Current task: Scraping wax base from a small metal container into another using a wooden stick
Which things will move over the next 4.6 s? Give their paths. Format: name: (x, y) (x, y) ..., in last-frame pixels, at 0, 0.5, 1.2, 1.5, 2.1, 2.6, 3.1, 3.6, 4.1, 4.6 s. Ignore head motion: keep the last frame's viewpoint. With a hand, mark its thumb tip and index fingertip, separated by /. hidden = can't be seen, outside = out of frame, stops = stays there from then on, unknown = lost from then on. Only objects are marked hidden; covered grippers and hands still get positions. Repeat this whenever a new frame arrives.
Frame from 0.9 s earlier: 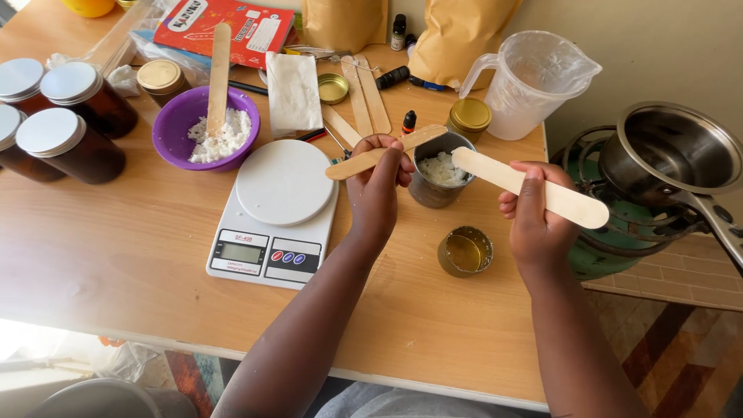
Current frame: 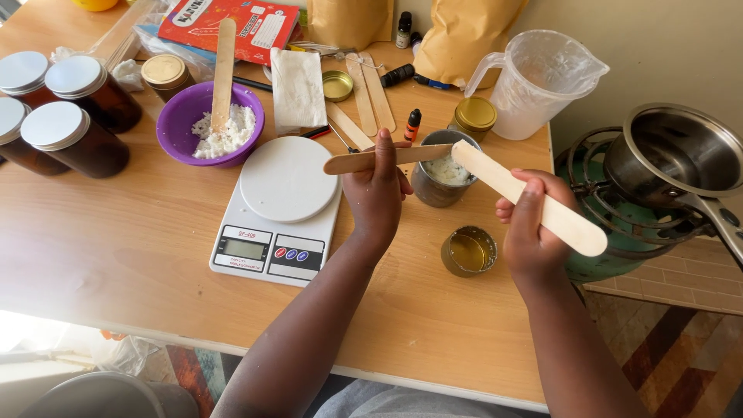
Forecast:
wooden craft stick: (389, 158) (344, 137) (360, 127) (364, 125) (363, 131) stops
pale wax-tipped wooden stick: (528, 197) (529, 175) (539, 171) (539, 173) (542, 175) (545, 172) (544, 163) (515, 168) (562, 174) (573, 164)
left hand: (384, 133)/(409, 142) (351, 119)/(349, 115) (388, 143)/(378, 129) (397, 160)/(347, 126) (441, 184)/(412, 113) (460, 199)/(418, 127) (467, 212)/(418, 124) (462, 200)/(426, 123) (457, 197)/(425, 126) (460, 199)/(418, 132)
right hand: (533, 183)/(514, 172) (527, 163)/(524, 162) (561, 156)/(542, 162) (558, 159)/(540, 164) (563, 162)/(547, 163) (566, 162)/(550, 162) (568, 151)/(554, 163) (558, 149)/(521, 153) (608, 158)/(572, 159) (626, 161)/(581, 153)

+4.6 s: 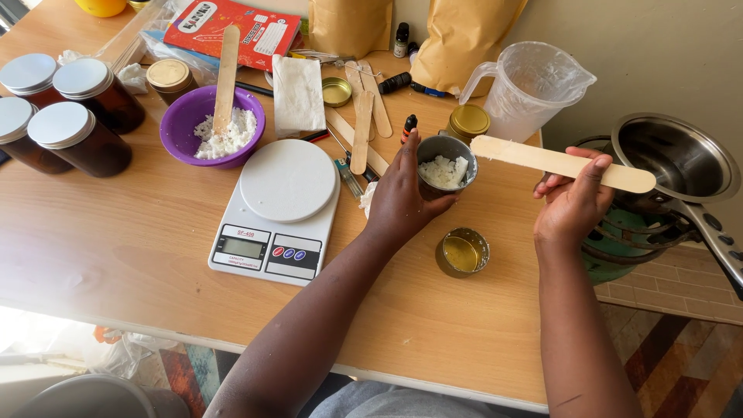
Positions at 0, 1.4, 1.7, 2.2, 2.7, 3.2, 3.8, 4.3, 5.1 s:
pale wax-tipped wooden stick: (562, 164) (561, 179) (577, 178) (509, 160) (543, 165) (568, 164) (543, 167) (492, 169) (497, 170)
left hand: (455, 198)/(415, 133) (449, 196)/(409, 132) (450, 197)/(409, 133) (462, 202)/(408, 126) (459, 194)/(412, 130) (457, 194)/(409, 129) (458, 195)/(408, 128) (467, 198)/(409, 123) (425, 165)/(421, 146)
right hand: (611, 161)/(570, 154) (591, 173)/(562, 175) (625, 179)/(582, 172) (548, 151)/(522, 158) (570, 160)/(562, 166) (599, 158)/(591, 170) (569, 162)/(552, 168) (507, 162)/(502, 154) (451, 283)/(475, 200)

